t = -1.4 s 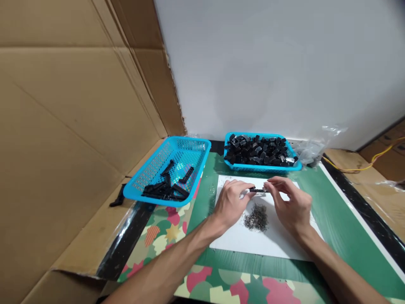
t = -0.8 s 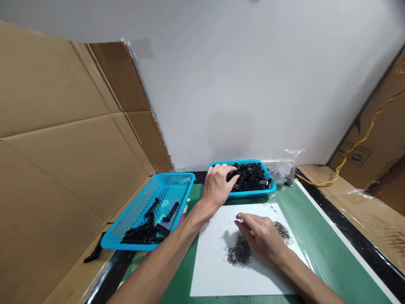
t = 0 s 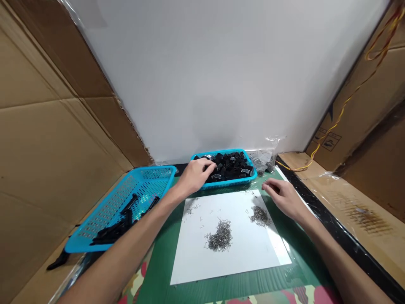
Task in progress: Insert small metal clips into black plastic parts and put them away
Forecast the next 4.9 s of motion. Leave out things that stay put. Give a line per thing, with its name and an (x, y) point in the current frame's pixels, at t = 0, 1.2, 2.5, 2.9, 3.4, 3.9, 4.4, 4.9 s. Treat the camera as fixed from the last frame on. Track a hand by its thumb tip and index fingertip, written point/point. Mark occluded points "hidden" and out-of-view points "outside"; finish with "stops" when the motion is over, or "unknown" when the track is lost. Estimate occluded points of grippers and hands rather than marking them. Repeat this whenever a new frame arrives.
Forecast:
black plastic part: hidden hidden (224, 216) (212, 214) (216, 220) (215, 223) (220, 215) (225, 217)
left hand: (216, 164)/(217, 170) (137, 226)/(132, 231) (224, 210)/(224, 206) (210, 198)/(213, 206) (228, 219)/(230, 222) (227, 219)/(224, 232) (224, 217)/(230, 207) (230, 224)/(231, 215)
right hand: (263, 184)/(264, 192) (247, 212)/(251, 217) (246, 204)/(250, 210) (243, 208)/(245, 204) (232, 222)/(233, 219) (233, 225)/(230, 225) (238, 219)/(233, 220) (237, 212)/(239, 217)

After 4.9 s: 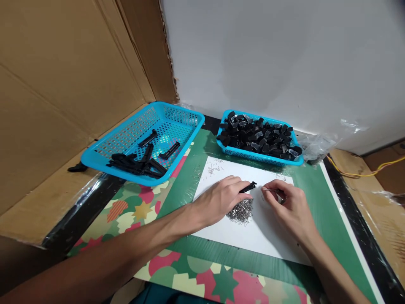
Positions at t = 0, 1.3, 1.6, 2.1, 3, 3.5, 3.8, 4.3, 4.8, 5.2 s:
black plastic part: (247, 188) (250, 193) (250, 192) (251, 192) (248, 192) (248, 191) (250, 189) (242, 177) (245, 176) (251, 175)
left hand: (252, 197)/(253, 188) (256, 205)/(253, 195) (254, 205)/(253, 194) (253, 205)/(253, 194) (248, 198)/(252, 192) (250, 196)/(252, 193) (250, 195)/(253, 190) (246, 183)/(250, 171) (246, 179)/(250, 180) (251, 190)/(255, 189)
right hand: (264, 189)/(262, 194) (260, 192)/(259, 195) (260, 192)/(260, 197) (260, 191)/(259, 197) (275, 178)/(271, 179) (265, 180)/(265, 185) (264, 180)/(264, 186) (271, 181)/(263, 186) (256, 194)/(254, 199) (261, 190)/(257, 193)

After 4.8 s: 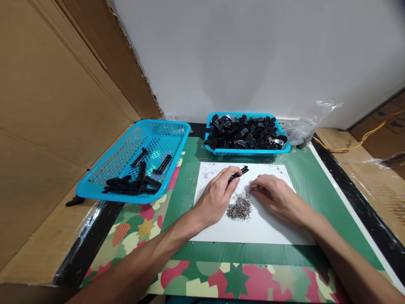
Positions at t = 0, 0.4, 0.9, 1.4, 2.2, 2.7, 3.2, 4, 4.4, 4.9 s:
black plastic part: (237, 175) (242, 173) (243, 175) (244, 175) (247, 179) (250, 183) (251, 184) (245, 184) (246, 188) (247, 189)
thin metal pin tool: hidden hidden hidden hidden (264, 202) (262, 204) hidden hidden (260, 178) hidden
left hand: (238, 178)/(243, 178) (245, 187)/(250, 185) (243, 187)/(245, 190) (244, 187)/(245, 191) (242, 192)/(246, 166) (242, 193)/(251, 175) (247, 193)/(255, 181) (242, 189)/(245, 183) (244, 193)/(246, 190) (246, 193)/(245, 194)
right hand: (252, 189)/(252, 195) (255, 185)/(252, 189) (249, 187)/(246, 193) (252, 188)/(250, 192) (253, 192)/(251, 198) (252, 195)/(249, 201) (256, 189)/(250, 192) (264, 179)/(254, 170) (259, 164)/(246, 169) (244, 165)/(235, 174)

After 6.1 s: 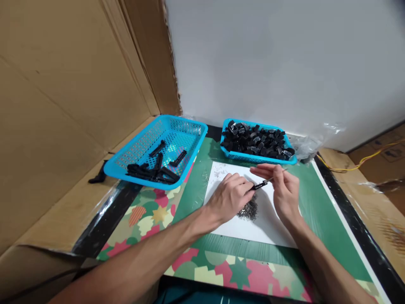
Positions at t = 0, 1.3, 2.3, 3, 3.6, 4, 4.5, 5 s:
black plastic part: (178, 159) (178, 159) (178, 159) (178, 138) (260, 165) (251, 170) (247, 170) (257, 177)
left hand: (253, 192)/(254, 189) (292, 142)/(288, 142) (173, 144)/(172, 148) (176, 143)/(175, 143) (256, 170)/(252, 179) (256, 184)/(254, 189) (255, 182)/(252, 186) (266, 190)/(263, 193)
right hand: (277, 164)/(259, 168) (269, 180)/(263, 182) (283, 184)/(281, 189) unknown

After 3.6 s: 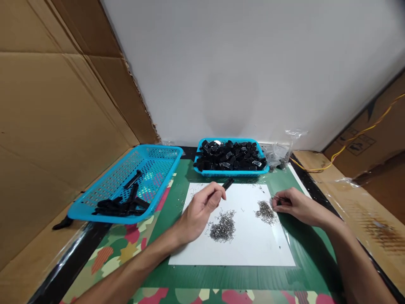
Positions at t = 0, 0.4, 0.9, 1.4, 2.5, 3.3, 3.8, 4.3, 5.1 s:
black plastic part: (226, 186) (219, 191) (215, 192) (223, 198) (226, 203) (231, 208) (226, 202) stops
left hand: (220, 192)/(222, 201) (225, 206)/(225, 211) (224, 203)/(224, 208) (233, 212)/(235, 214) (234, 219)/(234, 224) (234, 223)/(235, 226) (229, 215)/(233, 216) (230, 217)/(231, 221) (228, 217)/(232, 221)
right hand: (272, 207)/(278, 212) (272, 198)/(276, 205) (277, 207)/(283, 212) (263, 208)/(268, 212) (239, 218)/(237, 220) (237, 221)/(237, 225) (242, 215)/(244, 220) (236, 219)/(236, 223) (235, 219)/(235, 224)

